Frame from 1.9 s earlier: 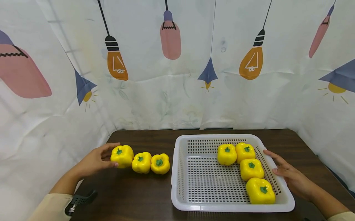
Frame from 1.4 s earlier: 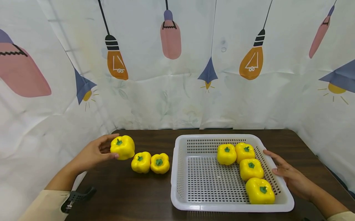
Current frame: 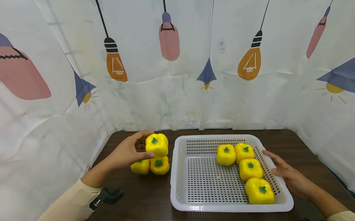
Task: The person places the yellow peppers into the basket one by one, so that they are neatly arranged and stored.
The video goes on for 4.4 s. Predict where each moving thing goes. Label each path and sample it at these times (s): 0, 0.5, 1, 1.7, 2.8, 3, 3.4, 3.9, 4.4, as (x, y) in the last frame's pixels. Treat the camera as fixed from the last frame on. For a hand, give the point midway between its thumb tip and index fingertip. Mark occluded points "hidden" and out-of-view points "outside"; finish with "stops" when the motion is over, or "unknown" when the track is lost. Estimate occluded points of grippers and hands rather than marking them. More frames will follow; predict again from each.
yellow bell pepper: (157, 145) (169, 148) (181, 151) (195, 152) (211, 156) (213, 157) (214, 156) (221, 158) (226, 166)
left hand: (148, 144) (161, 147) (173, 150) (187, 151) (205, 157) (207, 157) (209, 156) (216, 160) (221, 168)

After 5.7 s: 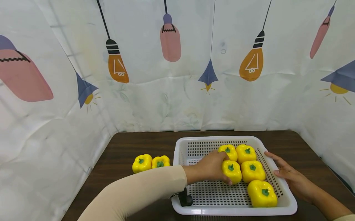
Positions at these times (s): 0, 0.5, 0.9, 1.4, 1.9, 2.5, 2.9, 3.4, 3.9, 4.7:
left hand: (226, 174) (227, 174) (227, 171) (216, 157) (190, 146) (164, 147) (152, 151) (139, 156) (135, 162) (132, 163)

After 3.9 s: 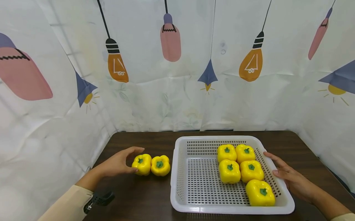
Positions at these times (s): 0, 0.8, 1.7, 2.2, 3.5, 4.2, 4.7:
yellow bell pepper: (142, 165) (140, 165) (142, 152) (152, 152) (182, 167) (199, 176) (208, 183)
left hand: (135, 162) (132, 163) (132, 152) (142, 153) (175, 168) (192, 177) (201, 182)

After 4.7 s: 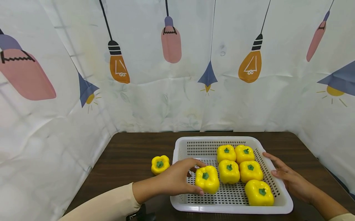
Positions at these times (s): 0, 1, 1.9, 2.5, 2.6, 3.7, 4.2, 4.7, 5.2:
yellow bell pepper: (207, 180) (222, 188) (229, 190) (231, 192) stops
left hand: (201, 182) (216, 190) (223, 192) (226, 193) (226, 193) (228, 193) (225, 193) (210, 174) (181, 159)

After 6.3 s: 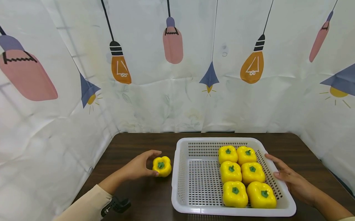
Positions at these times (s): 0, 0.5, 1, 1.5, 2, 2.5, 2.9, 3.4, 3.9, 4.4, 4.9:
yellow bell pepper: (162, 166) (162, 166) (161, 167) (160, 158) (165, 151) (175, 152) (186, 156) (198, 162) (202, 169) (205, 174) (204, 177)
left hand: (154, 165) (154, 167) (154, 168) (152, 158) (156, 152) (167, 153) (179, 157) (190, 163) (195, 171) (198, 175) (198, 178)

